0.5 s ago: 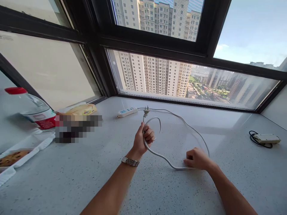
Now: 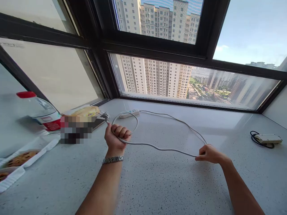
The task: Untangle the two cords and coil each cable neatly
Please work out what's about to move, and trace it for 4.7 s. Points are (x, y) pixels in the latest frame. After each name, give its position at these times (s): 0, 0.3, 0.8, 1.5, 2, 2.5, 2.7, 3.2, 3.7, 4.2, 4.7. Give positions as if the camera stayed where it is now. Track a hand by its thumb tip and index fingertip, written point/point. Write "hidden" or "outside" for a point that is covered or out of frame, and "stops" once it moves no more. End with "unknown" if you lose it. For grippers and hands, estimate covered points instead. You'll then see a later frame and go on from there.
white power strip with grey cord: (130, 114) (134, 115) (139, 116) (182, 125) (187, 123) (188, 126) (189, 126) (208, 136) (214, 146) (217, 147) (224, 165)
left hand: (112, 120)/(113, 133) (149, 124)/(147, 135) (176, 138)/(174, 147) (127, 122)/(124, 132) (170, 136)/(164, 146) (177, 139)/(170, 146) (161, 129)/(157, 138) (143, 123)/(140, 132) (158, 128)/(158, 134) (159, 131)/(150, 140) (141, 123)/(141, 132)
right hand: (194, 160)/(205, 161) (192, 138)/(196, 148) (169, 170)/(176, 169) (196, 138)/(204, 147) (184, 145)/(183, 149) (166, 162)/(171, 160) (175, 157)/(181, 157) (190, 137)/(192, 143) (192, 137)/(192, 142) (193, 142)/(193, 146) (188, 151)/(187, 154)

